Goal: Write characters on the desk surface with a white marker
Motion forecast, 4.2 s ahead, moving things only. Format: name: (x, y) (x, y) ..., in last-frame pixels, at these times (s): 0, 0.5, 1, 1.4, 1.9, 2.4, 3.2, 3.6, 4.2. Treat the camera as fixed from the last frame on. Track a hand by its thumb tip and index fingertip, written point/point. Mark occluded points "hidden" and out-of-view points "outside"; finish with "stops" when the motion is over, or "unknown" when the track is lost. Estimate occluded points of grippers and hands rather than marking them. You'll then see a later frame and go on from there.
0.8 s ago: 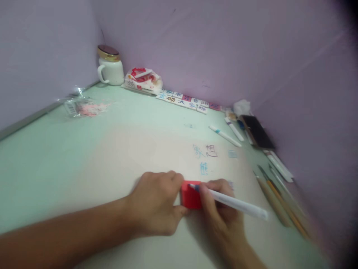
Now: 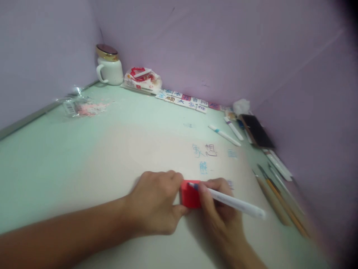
white marker with blue tip section: (227, 200) (227, 200) (227, 201) (228, 200) (229, 196) (235, 197) (230, 199) (232, 199) (233, 210)
right hand: (203, 185)/(203, 193) (202, 186)/(203, 195) (202, 187)/(204, 199) (203, 187)/(203, 198) (207, 184)/(207, 197) (212, 184)/(211, 196) (207, 185)/(206, 196) (211, 186)/(211, 197) (208, 193)/(206, 202)

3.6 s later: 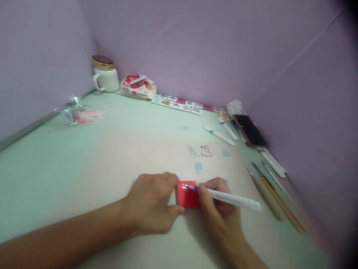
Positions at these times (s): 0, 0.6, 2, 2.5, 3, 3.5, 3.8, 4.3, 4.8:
white marker with blue tip section: (224, 197) (225, 208) (220, 206) (226, 200) (220, 202) (224, 200) (224, 202) (226, 201) (223, 202)
right hand: (204, 185)/(205, 196) (201, 193)/(200, 202) (197, 192)/(197, 203) (202, 188)/(203, 200) (198, 190)/(198, 201) (201, 188)/(201, 199) (202, 189)/(204, 203) (204, 190)/(205, 205) (200, 190)/(201, 202)

